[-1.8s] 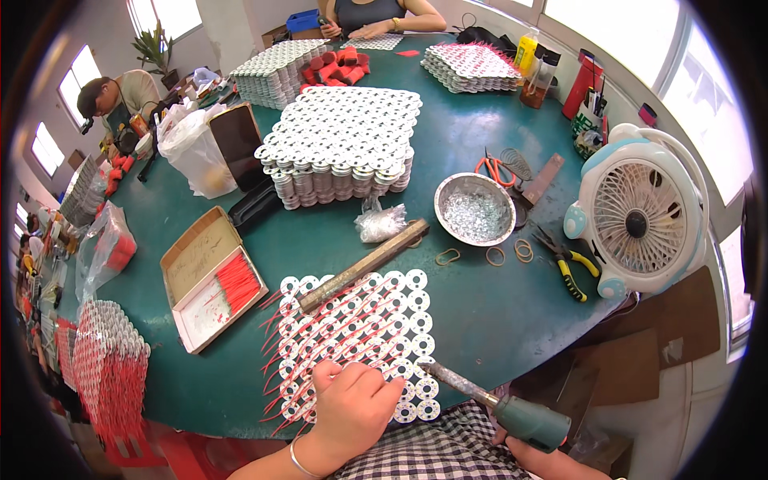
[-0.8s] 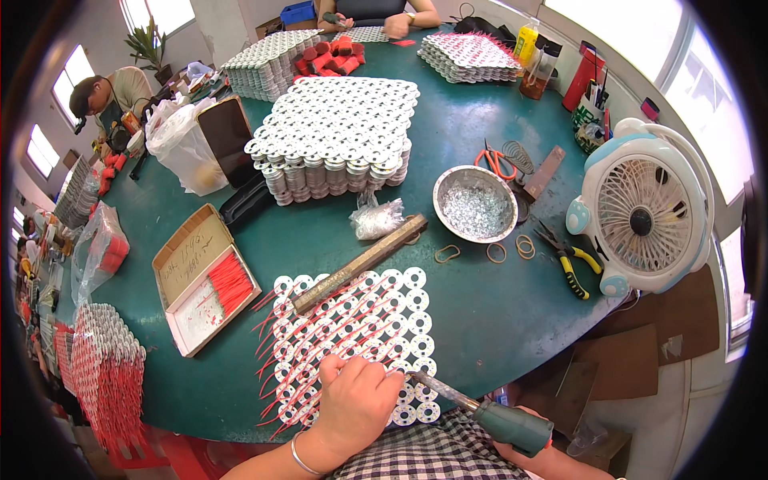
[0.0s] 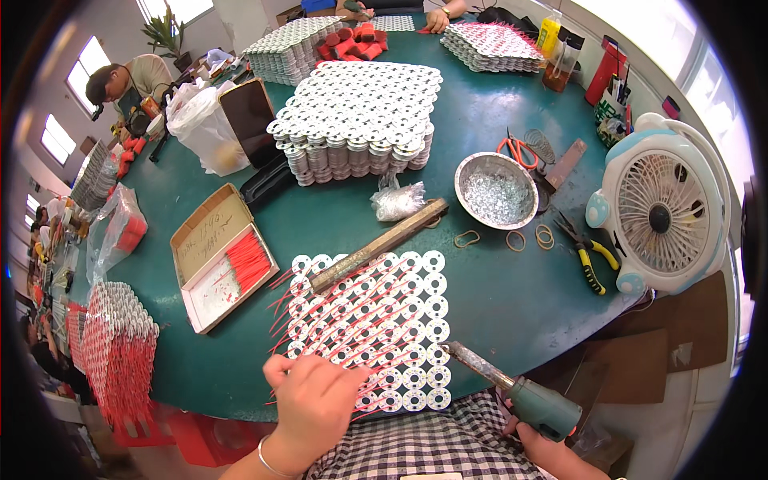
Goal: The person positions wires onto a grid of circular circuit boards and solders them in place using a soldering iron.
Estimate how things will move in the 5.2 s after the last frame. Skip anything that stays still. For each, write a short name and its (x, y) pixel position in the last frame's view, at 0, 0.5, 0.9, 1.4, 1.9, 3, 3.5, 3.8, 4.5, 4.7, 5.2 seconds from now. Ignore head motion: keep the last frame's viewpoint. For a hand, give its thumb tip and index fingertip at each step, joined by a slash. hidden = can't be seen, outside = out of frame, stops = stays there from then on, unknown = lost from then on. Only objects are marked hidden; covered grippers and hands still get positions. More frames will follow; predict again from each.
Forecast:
green soldering gun: (528, 397) (511, 417) (503, 417) (523, 415) (509, 422) (514, 428) (504, 430) (522, 425) (510, 433) (513, 434) (510, 427)
left hand: (359, 387)/(369, 375) (394, 392)/(402, 386) (395, 391)/(402, 382) (398, 393)/(407, 388) (403, 395)/(410, 393) (397, 411)/(405, 404) (399, 409)/(401, 406) (400, 410)/(403, 406) (402, 414)/(409, 410) (403, 414)/(408, 410) (405, 414)/(403, 408)
right hand: (516, 423)/(514, 401) (502, 439)/(502, 420) (498, 438)/(498, 423) (512, 442)/(510, 423) (503, 443)/(503, 427) (508, 452)/(509, 433) (500, 450)/(500, 433) (517, 449)/(513, 432) (507, 453)/(508, 439) (509, 452)/(509, 441) (508, 448)/(509, 434)

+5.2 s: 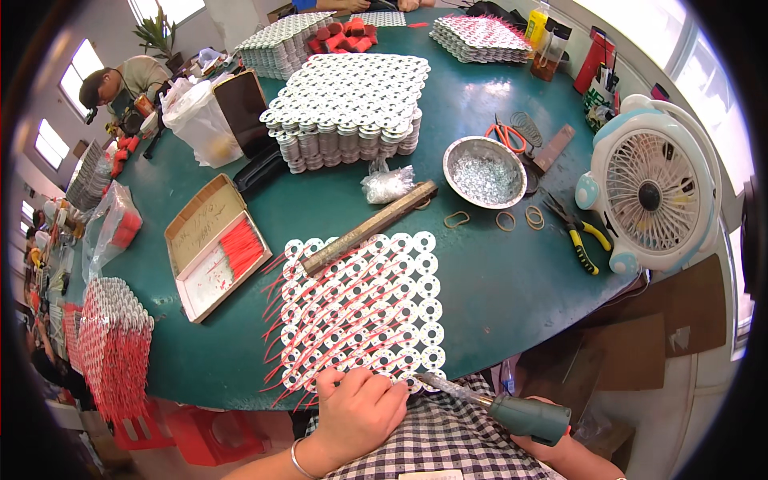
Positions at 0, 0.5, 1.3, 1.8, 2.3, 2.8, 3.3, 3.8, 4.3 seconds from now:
green soldering gun: (510, 412) (504, 412) (467, 317) (481, 305) (519, 292) (524, 291) (526, 284) (518, 288) (517, 288)
left hand: (402, 397)/(400, 391) (403, 395)/(401, 390) (258, 292)/(256, 281) (215, 271)/(211, 266) (271, 415)/(265, 414) unknown
right hand: (509, 433)/(509, 418) (504, 433)/(503, 416) (463, 360)/(456, 327) (479, 345)/(468, 317) (516, 327)/(502, 305) (519, 324)/(504, 304) (524, 320)/(508, 298) (514, 326)/(499, 301) (511, 327)/(495, 302)

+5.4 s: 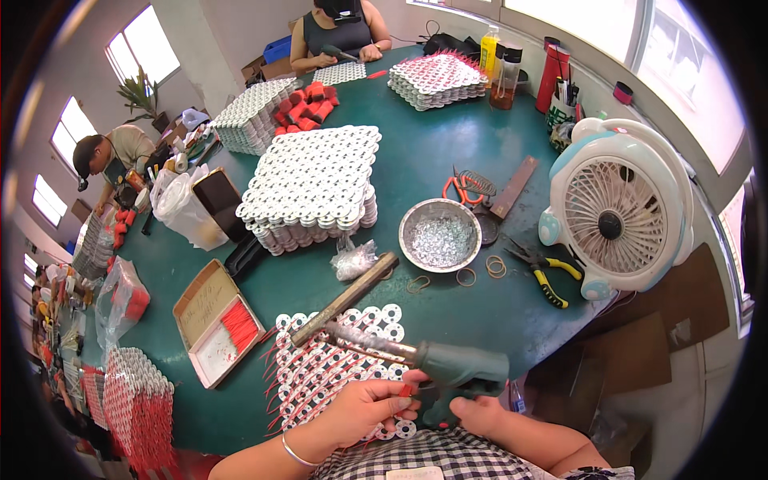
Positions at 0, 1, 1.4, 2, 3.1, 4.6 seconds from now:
green soldering gun: (439, 360) (536, 317) (519, 315) (482, 349) (478, 349) (483, 364)
small bunch of red wires: (406, 390) (368, 341) (383, 324) (389, 322) (388, 320) (394, 329)
left hand: (406, 400)/(417, 393) (364, 346)/(372, 334) (370, 332)/(377, 326) (380, 330)/(386, 326) (380, 331)/(387, 323) (386, 336)/(390, 329)
right hand: (451, 402)/(424, 365) (539, 359)/(530, 320) (517, 358)/(504, 331) (482, 376)/(485, 351) (485, 378)/(481, 351) (481, 389)/(487, 358)

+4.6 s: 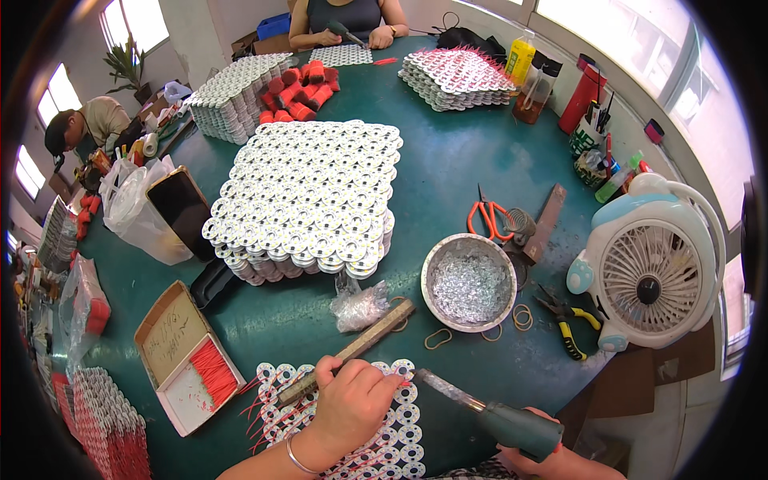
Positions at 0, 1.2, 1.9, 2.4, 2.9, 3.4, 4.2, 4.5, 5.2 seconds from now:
green soldering gun: (500, 421) (493, 435) (504, 446) (493, 447) (511, 450) (494, 453) (507, 457) (501, 456) (520, 451)
small bunch of red wires: (402, 382) (398, 394) (403, 400) (405, 401) (404, 411) (402, 416) (407, 418) stops
left hand: (392, 389)/(398, 383) (388, 405)/(396, 400) (394, 409)/(399, 406) (395, 409)/(400, 405) (391, 417)/(396, 412) (396, 425)/(398, 421) (400, 426)/(402, 425) (402, 425)/(404, 425) (405, 422)/(403, 423)
right hand: (496, 445)/(506, 417) (488, 458)/(496, 430) (492, 466)/(500, 436) (494, 467)/(504, 433) (498, 468)/(502, 443) (489, 470)/(490, 450) (499, 467)/(501, 448) (495, 471)/(496, 452) (501, 473)/(504, 448)

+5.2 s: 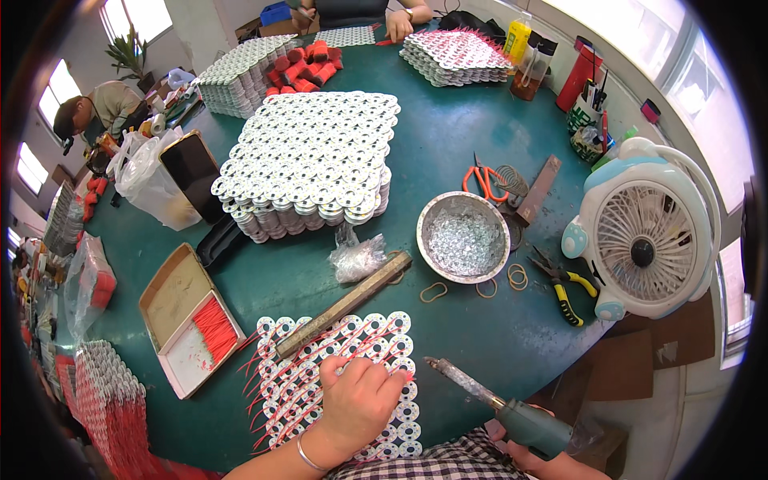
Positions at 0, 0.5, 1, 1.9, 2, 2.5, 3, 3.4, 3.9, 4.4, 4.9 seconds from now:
green soldering gun: (517, 419) (497, 418) (491, 415) (498, 426) (497, 427) (499, 426) (502, 431) (495, 431) (513, 428) (494, 436) (490, 436)
small bunch of red wires: (407, 376) (404, 376) (405, 376) (398, 393) (398, 394) (399, 391) (401, 394) (403, 395) (402, 404) (400, 411) (400, 411)
left hand: (402, 381)/(399, 382) (398, 383)/(401, 382) (396, 381)/(400, 381) (391, 401)/(396, 398) (391, 400)/(396, 398) (392, 401)/(396, 397) (397, 403)/(398, 400) (398, 404)/(400, 401) (395, 409)/(399, 404) (388, 418)/(396, 415) (393, 417)/(396, 416)
right hand: (498, 441)/(501, 415) (492, 441)/(501, 412) (494, 440)/(496, 416) (495, 443)/(493, 428) (493, 446)/(492, 430) (494, 442)/(490, 431) (496, 449)/(498, 428) (492, 448)/(489, 433) (504, 449)/(499, 438) (491, 454)/(489, 440) (489, 457)/(487, 442)

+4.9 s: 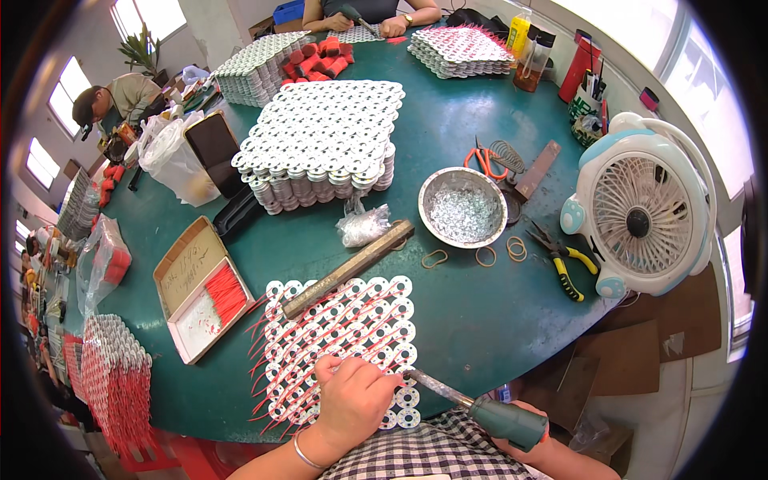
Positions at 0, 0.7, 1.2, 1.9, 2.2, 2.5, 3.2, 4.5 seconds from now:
green soldering gun: (491, 414) (502, 418) (495, 419) (520, 366) (509, 352) (507, 366) (538, 417) (497, 427)
small bunch of red wires: (400, 379) (403, 383) (407, 383) (427, 385) (419, 387) (411, 389) (394, 393) (399, 396)
left hand: (393, 386)/(395, 384) (399, 389)/(403, 388) (401, 389)/(405, 390) (421, 392)/(424, 380) (450, 399)/(456, 398) (448, 406)/(447, 404) (379, 411)/(392, 393) (393, 406)/(400, 401)
right hand: (489, 436)/(488, 420) (498, 437)/(497, 426) (496, 436)/(492, 422) (500, 412)/(479, 376) (485, 405)/(463, 360) (500, 413)/(468, 370) (524, 441)/(515, 421) (494, 448)/(494, 432)

